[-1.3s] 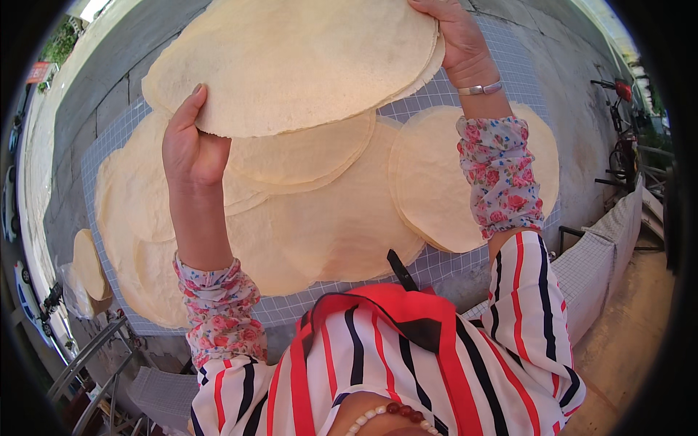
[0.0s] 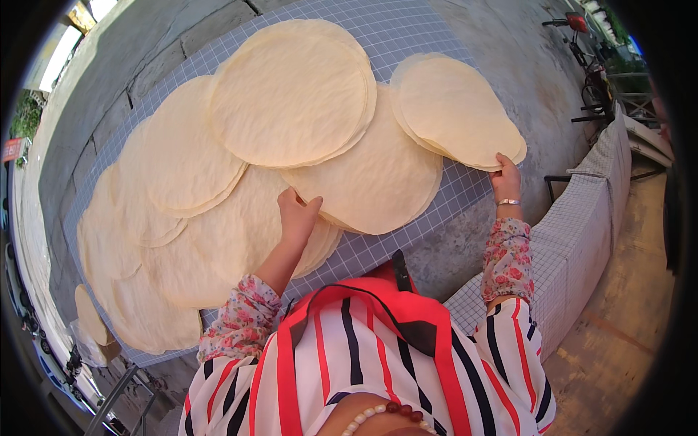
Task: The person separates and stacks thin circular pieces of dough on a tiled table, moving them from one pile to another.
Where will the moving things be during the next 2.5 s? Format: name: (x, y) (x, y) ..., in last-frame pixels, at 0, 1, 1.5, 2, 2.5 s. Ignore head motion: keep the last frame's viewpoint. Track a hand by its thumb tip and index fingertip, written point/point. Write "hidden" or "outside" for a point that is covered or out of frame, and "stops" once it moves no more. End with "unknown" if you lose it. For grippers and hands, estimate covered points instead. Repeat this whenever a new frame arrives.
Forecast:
stack of round dough sheets: (455, 111) (463, 119) (430, 12) (342, 64) (342, 64)
stack of round dough sheets: (371, 174) (383, 167) (393, 158) (415, 165) (475, 64)
left hand: (316, 198)/(304, 188) (313, 185)/(304, 178) (313, 175)/(313, 168) (389, 180)/(387, 151) (494, 73)/(499, 24)
right hand: (498, 152)/(501, 148) (491, 163)/(488, 162) outside (450, 85)/(447, 84) (562, 130)/(550, 95)

